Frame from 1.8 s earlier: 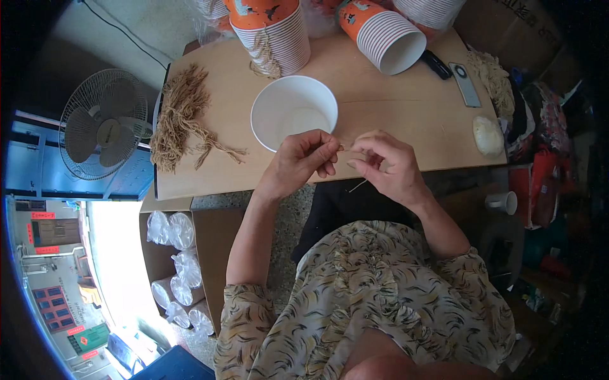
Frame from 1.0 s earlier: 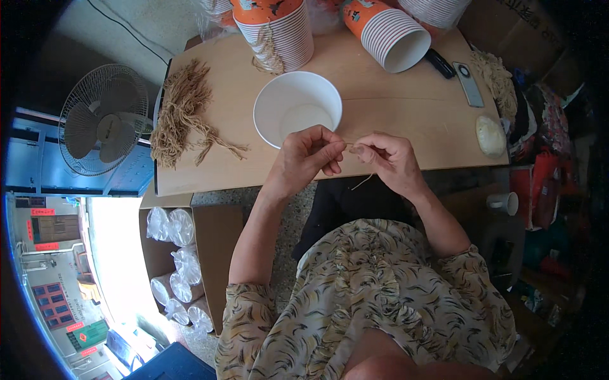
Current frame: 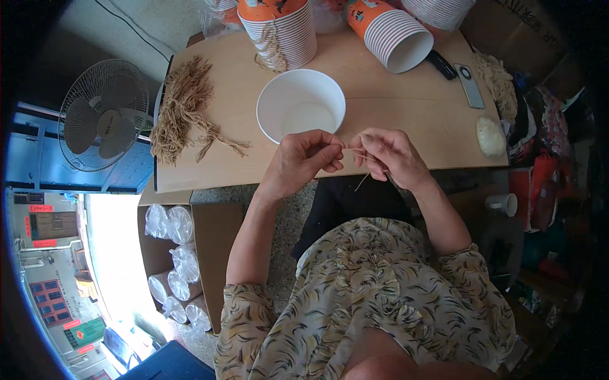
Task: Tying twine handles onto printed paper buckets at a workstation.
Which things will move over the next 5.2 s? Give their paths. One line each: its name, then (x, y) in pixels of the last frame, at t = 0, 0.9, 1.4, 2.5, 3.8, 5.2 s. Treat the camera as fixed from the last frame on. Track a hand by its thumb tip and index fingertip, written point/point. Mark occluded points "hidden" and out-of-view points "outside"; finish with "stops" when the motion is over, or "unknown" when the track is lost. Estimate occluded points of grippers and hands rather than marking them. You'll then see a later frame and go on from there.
single strand of tan twine: (358, 152) (350, 148) (343, 144) stops
left hand: (338, 147)/(341, 148) (331, 151)/(334, 150) (332, 151)/(330, 144) (326, 141)/(328, 138) (330, 147)/(331, 143) (328, 148)/(326, 146)
right hand: (368, 136)/(353, 146) (354, 138)/(354, 141) (345, 138)/(342, 141) (338, 146)/(341, 142) (344, 132)/(339, 138) (344, 137)/(336, 142)

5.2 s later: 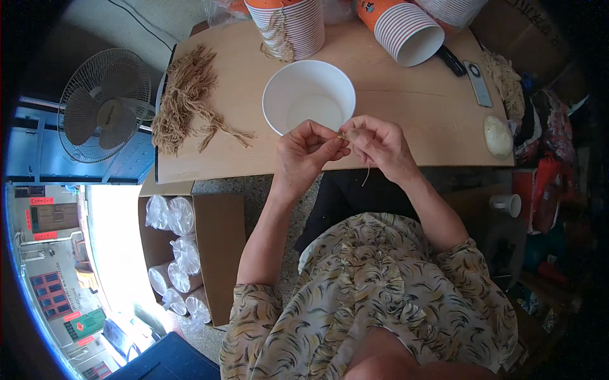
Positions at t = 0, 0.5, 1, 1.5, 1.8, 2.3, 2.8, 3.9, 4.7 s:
single strand of tan twine: (348, 139) (349, 137) (349, 137) (348, 137) (348, 136) (351, 131) (350, 132) (373, 139) (390, 119)
left hand: (337, 140)/(335, 138) (338, 139)/(340, 131) (340, 139)/(341, 134) (340, 140)/(341, 135) (337, 138)/(341, 131) (337, 139)/(341, 129) (338, 136)/(348, 131) (335, 144)/(334, 136) (361, 176)/(366, 173)
right hand: (354, 130)/(345, 134) (353, 128)/(349, 134) (356, 129)/(351, 136) (354, 130)/(350, 136) (355, 129)/(351, 133) (359, 121)/(355, 124) (355, 119)/(351, 121) (393, 141)/(394, 144) (412, 121)/(404, 124)

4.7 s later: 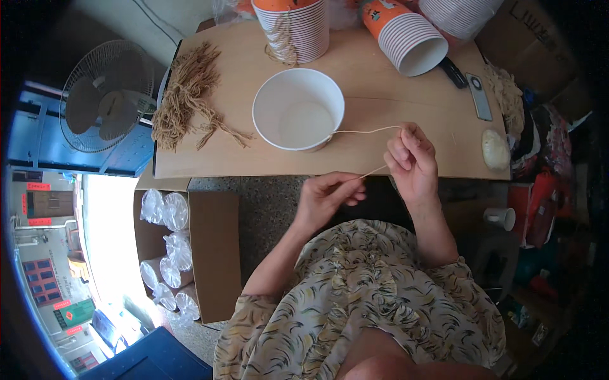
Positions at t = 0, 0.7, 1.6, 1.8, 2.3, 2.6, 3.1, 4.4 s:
paper bucket with white interior: (298, 109) (299, 109) (299, 109) (299, 109) (313, 111) (323, 107) (318, 136) (326, 146)
single strand of tan twine: (388, 128) (355, 174) (342, 173) (354, 180) (303, 76) (322, 94) (326, 133) (322, 144)
left hand: (355, 182)/(361, 180) (344, 183)/(343, 176) (334, 181)/(331, 177) (320, 173)/(316, 166) (332, 166)/(330, 144) (289, 140)/(292, 126) (293, 187)/(300, 176) (306, 202)/(313, 188)
right hand: (409, 131)/(401, 133) (361, 173)/(360, 170) (346, 177)/(347, 178) (363, 164)/(362, 166) (300, 64)/(298, 62) (315, 104)/(321, 107) (334, 163)/(339, 160) (332, 179)/(339, 176)

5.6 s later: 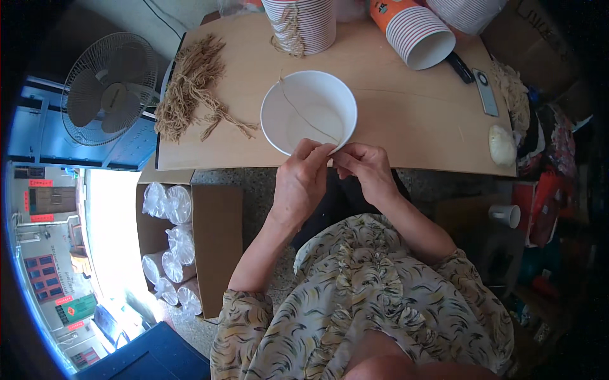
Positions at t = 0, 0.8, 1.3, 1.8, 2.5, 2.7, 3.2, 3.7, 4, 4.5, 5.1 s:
paper bucket with white interior: (308, 113) (313, 108) (310, 106) (326, 105) (321, 96) (321, 95) (324, 95) (320, 91) (315, 91) (321, 87) (324, 92)
single strand of tan twine: (306, 120) (312, 114) (313, 116) (333, 124) (318, 100) (312, 99) (334, 105) (325, 98) (331, 93) (352, 96) (350, 93)
left hand: (323, 158)/(330, 149) (336, 143)/(338, 145) (336, 140)/(340, 136) (343, 145)/(342, 143) (331, 119)/(329, 111) (329, 120)/(329, 114) (332, 114)/(331, 104) (324, 103)/(325, 94) (321, 106)/(324, 98) (338, 97)/(348, 104) (333, 105)/(341, 109)
right hand: (336, 156)/(331, 157) (344, 151)/(334, 157) (350, 151)/(343, 154) (357, 141)/(358, 136) (350, 138)/(349, 137) (355, 139)/(355, 140) (346, 121)/(344, 124) (336, 106)/(336, 111) (340, 88)/(340, 95) (362, 92)/(363, 97) (358, 93)/(357, 95)

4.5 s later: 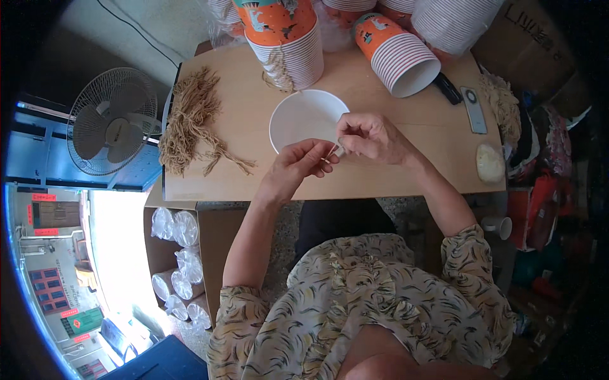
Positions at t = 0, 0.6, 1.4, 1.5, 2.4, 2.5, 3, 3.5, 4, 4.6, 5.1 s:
paper bucket with white interior: (310, 126) (311, 130) (314, 128) (315, 128) (321, 131) (321, 132) (322, 132) (324, 132) (326, 133) (324, 135) (328, 132)
single strand of tan twine: (336, 143) (334, 140) (322, 138) (321, 137) (316, 145) (315, 145) (321, 145) (324, 144) (328, 147) (323, 143) (323, 141)
left hand: (323, 145)/(333, 149) (319, 152)/(327, 154) (312, 157)/(315, 152) (310, 155)/(313, 150) (310, 156)/(306, 151) (309, 155)/(305, 151) (301, 150)/(304, 144) (309, 155)/(307, 149) (312, 158)/(311, 146) (312, 159)/(319, 154) (313, 157)/(314, 152)
right hand: (344, 140)/(345, 144) (340, 142)/(340, 142) (320, 137)/(323, 142) (319, 136)/(322, 142) (313, 145)/(318, 150) (314, 146)/(317, 150) (329, 147)/(325, 140) (329, 142)/(321, 137) (328, 143)/(332, 149) (328, 139)/(329, 140) (317, 140)/(319, 145)

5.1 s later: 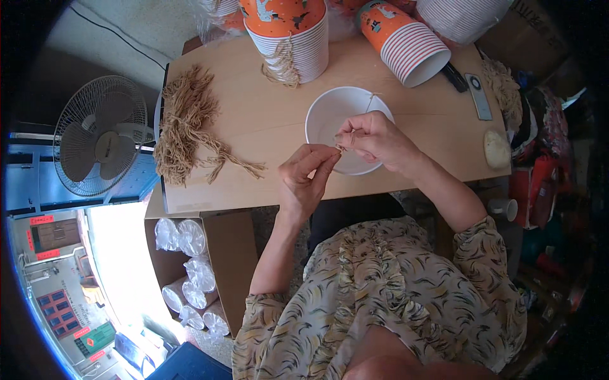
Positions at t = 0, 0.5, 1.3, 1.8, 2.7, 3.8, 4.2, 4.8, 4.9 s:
paper bucket with white interior: (349, 130) (349, 132) (351, 135) (355, 134) (357, 135) (360, 140) stops
single strand of tan twine: (344, 141) (343, 146) (339, 145) (345, 148) (347, 149) (358, 153) (356, 158) (351, 153) (351, 152)
right hand: (338, 140)/(340, 145) (337, 146)/(342, 151) (336, 145)/(339, 152) (350, 158)/(345, 147) (349, 150)/(348, 153) (354, 161)/(347, 157) (356, 158)/(357, 158) (353, 153)/(349, 152) (353, 152)/(349, 151)

